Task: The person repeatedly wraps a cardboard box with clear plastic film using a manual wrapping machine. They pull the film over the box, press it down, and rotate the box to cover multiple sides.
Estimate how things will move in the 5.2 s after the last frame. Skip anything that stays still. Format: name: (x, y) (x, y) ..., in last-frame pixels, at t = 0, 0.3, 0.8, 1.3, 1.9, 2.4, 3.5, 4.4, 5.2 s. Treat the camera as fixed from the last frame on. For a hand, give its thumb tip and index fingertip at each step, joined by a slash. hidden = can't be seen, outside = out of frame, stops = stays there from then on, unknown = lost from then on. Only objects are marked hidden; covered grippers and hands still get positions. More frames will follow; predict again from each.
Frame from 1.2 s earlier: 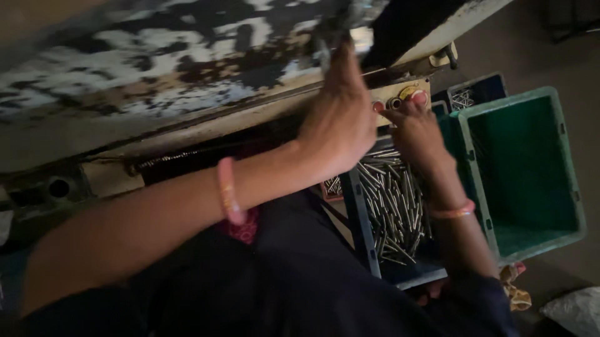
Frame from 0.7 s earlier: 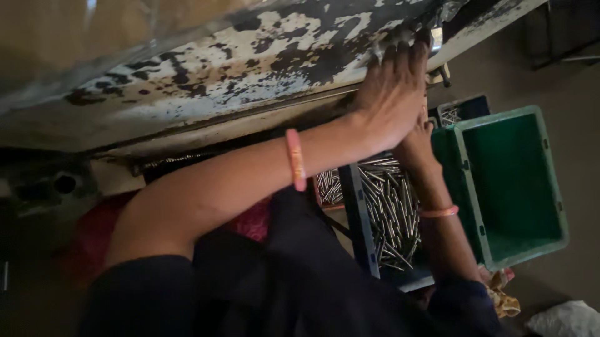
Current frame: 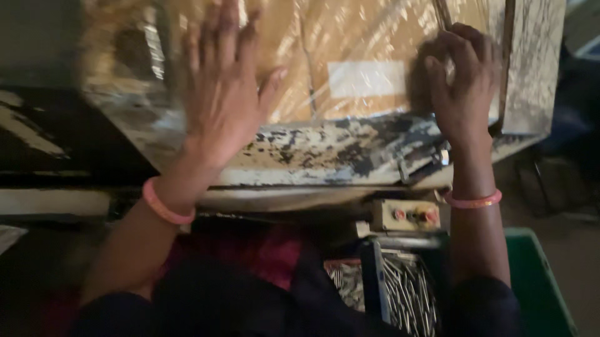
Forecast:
right hand: (438, 63)/(444, 39) (417, 35)/outside (418, 32)/outside (420, 32)/outside (420, 31)/outside stops

